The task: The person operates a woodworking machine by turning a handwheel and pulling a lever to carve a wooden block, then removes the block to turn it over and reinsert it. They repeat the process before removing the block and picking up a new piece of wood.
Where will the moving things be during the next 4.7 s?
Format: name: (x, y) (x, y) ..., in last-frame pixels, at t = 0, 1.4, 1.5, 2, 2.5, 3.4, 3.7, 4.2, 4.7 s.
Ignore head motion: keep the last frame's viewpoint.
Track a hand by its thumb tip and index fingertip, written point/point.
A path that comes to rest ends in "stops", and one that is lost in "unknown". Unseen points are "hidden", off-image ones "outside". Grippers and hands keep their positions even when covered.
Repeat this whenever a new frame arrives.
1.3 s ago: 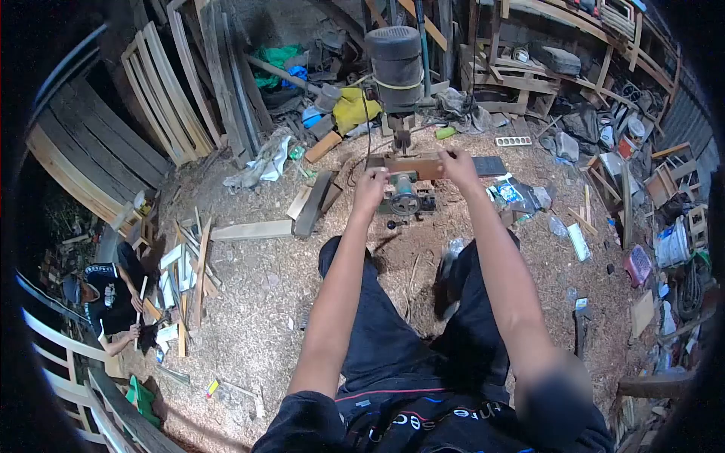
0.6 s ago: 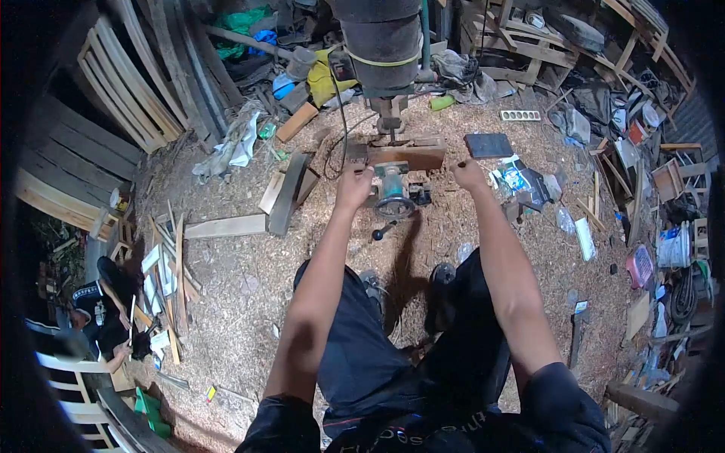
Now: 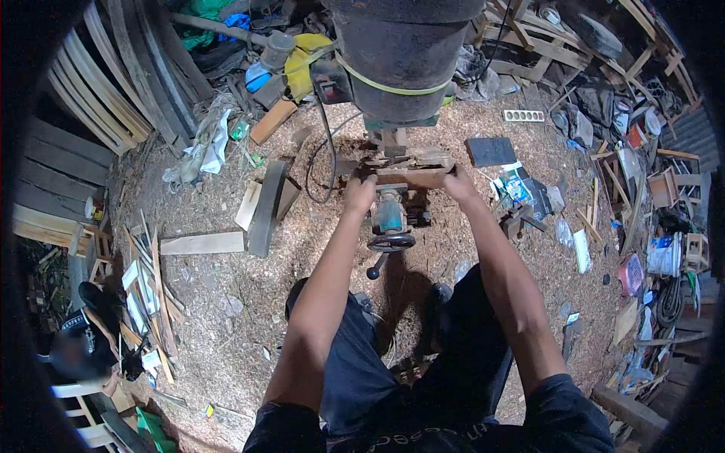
reddish-brown wooden block: (410, 178) (410, 185) (410, 185) (410, 185) (403, 178) (383, 179) (377, 178) stops
left hand: (372, 176)/(369, 179) (372, 220)/(377, 234) (359, 217)/(365, 225) (362, 198)/(364, 200) (355, 166)/(361, 178) (338, 172)/(337, 180) (350, 173)/(336, 179) (369, 174)/(347, 170) (370, 171)/(340, 176)
right hand: (438, 172)/(443, 165) (401, 256)/(413, 238) (400, 262)/(416, 231) (416, 228)/(439, 199) (438, 174)/(442, 167) (417, 185)/(420, 166) (412, 173)/(415, 173) (413, 169)/(417, 180) (410, 165)/(417, 168)

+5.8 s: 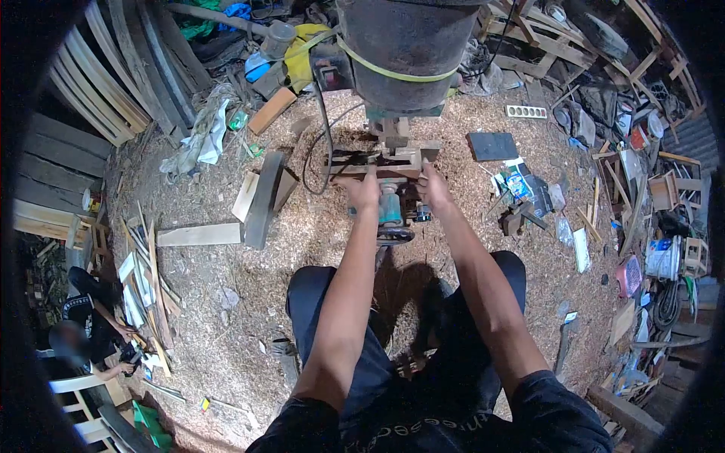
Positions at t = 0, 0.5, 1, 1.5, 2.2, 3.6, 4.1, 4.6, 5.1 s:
reddish-brown wooden block: (376, 171) (360, 170) (345, 173) (345, 172) (344, 175) (353, 174) stops
left hand: (373, 164)/(333, 179) (362, 167)/(348, 168) (377, 184)/(366, 159) (377, 169)/(369, 166) (376, 170)/(367, 162) (372, 230)/(365, 220) (359, 234)/(354, 230) (366, 238)/(355, 231) (366, 222)/(359, 213)
right hand: (423, 160)/(415, 168) (408, 171)/(410, 165) (398, 171)/(406, 146) (394, 173)/(402, 148) (396, 172)/(404, 147) (412, 224)/(403, 223) (426, 229)/(410, 235) (438, 218)/(412, 218) (423, 214)/(413, 207)

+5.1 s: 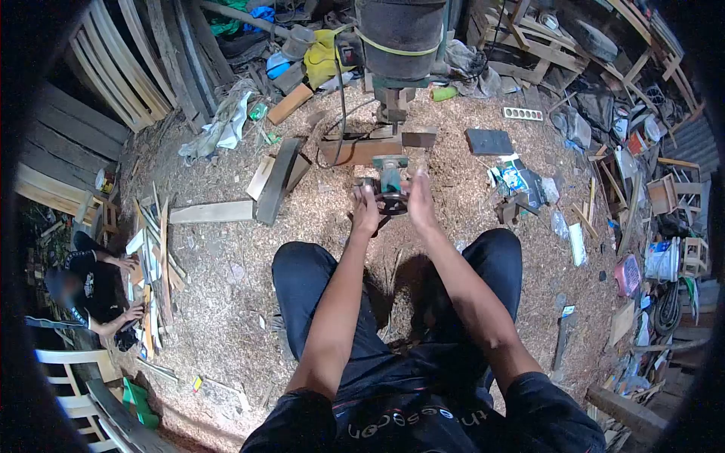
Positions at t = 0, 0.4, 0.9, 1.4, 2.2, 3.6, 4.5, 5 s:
left hand: (370, 188)/(365, 185) (375, 179)/(373, 175) (379, 171)/(373, 169) (382, 164)/(381, 164) (387, 169)/(386, 174) (388, 173)/(386, 192) (378, 193)/(379, 191) (371, 215)/(372, 208)
right hand: (418, 172)/(411, 174) (410, 183)/(401, 193) (411, 175)/(400, 185) (422, 175)/(404, 182) (425, 182)/(407, 190) (412, 193)/(405, 200) (411, 193)/(415, 191) (445, 200)/(450, 193)

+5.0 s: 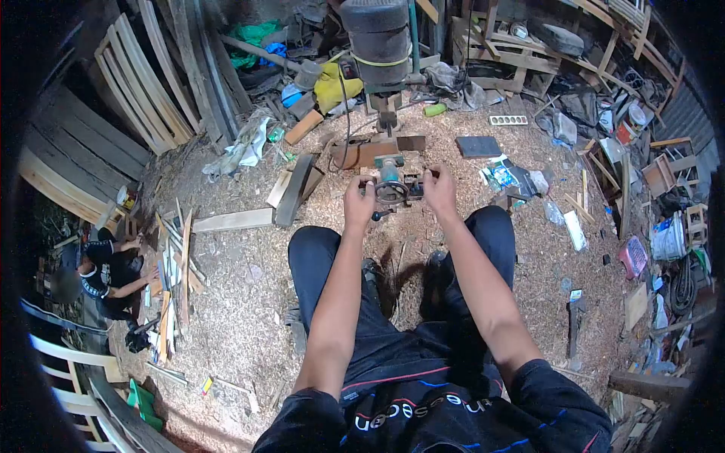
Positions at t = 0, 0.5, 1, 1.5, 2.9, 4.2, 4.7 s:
left hand: (370, 184)/(371, 179) (377, 207)/(378, 201) (360, 153)/(357, 141) (355, 98)/(343, 68) (385, 176)/(381, 169) stops
right hand: (428, 172)/(432, 168) (431, 180)/(436, 174) (411, 132)/(419, 123) (402, 91)/(407, 83) (424, 193)/(410, 197) (416, 187)/(416, 192) (428, 184)/(418, 193)

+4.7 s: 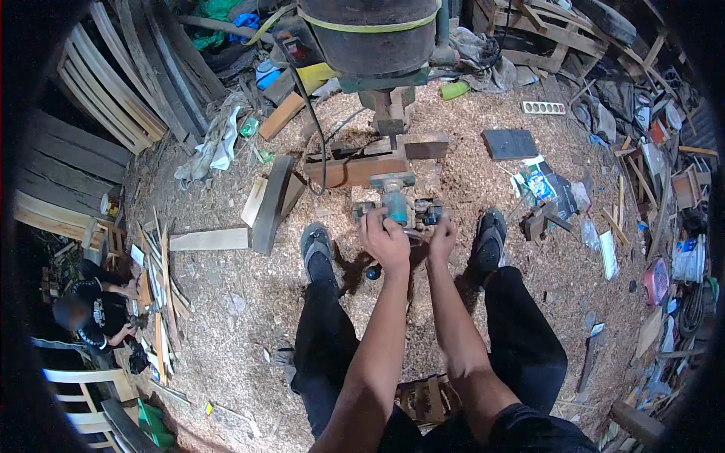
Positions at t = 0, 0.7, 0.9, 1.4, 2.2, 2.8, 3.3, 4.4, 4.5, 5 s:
right hand: (450, 214)/(434, 224) (447, 216)/(428, 223) (435, 213)/(440, 210) (441, 212)/(447, 210) (426, 218)/(416, 227) (440, 214)/(434, 219) (455, 216)/(436, 224) (445, 212)/(436, 222) (449, 214)/(439, 221) (441, 214)/(431, 222)

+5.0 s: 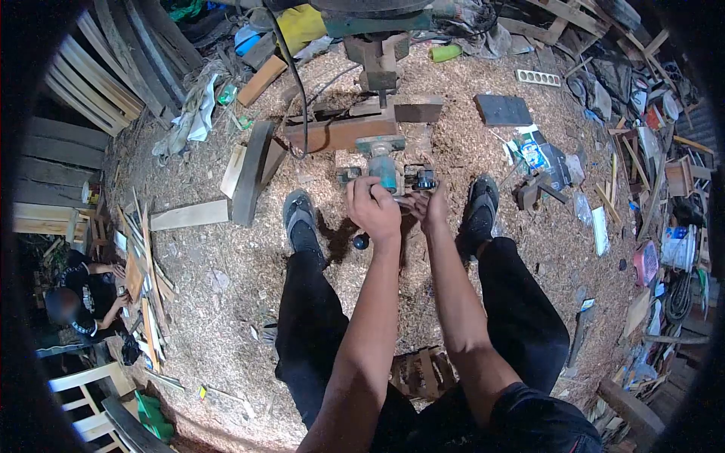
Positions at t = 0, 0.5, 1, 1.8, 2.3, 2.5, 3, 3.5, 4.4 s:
black metal handwheel: (394, 200) (394, 202) (394, 202) (395, 202) (394, 205) (394, 204) (393, 204) (393, 206) (387, 226)
right hand: (433, 179)/(422, 187) (432, 181)/(430, 185) (430, 181)/(413, 186) (433, 179)/(412, 185) (435, 176)/(426, 185) (439, 183)/(415, 188) (423, 182)/(418, 187) (436, 178)/(425, 184) (439, 162)/(445, 156)

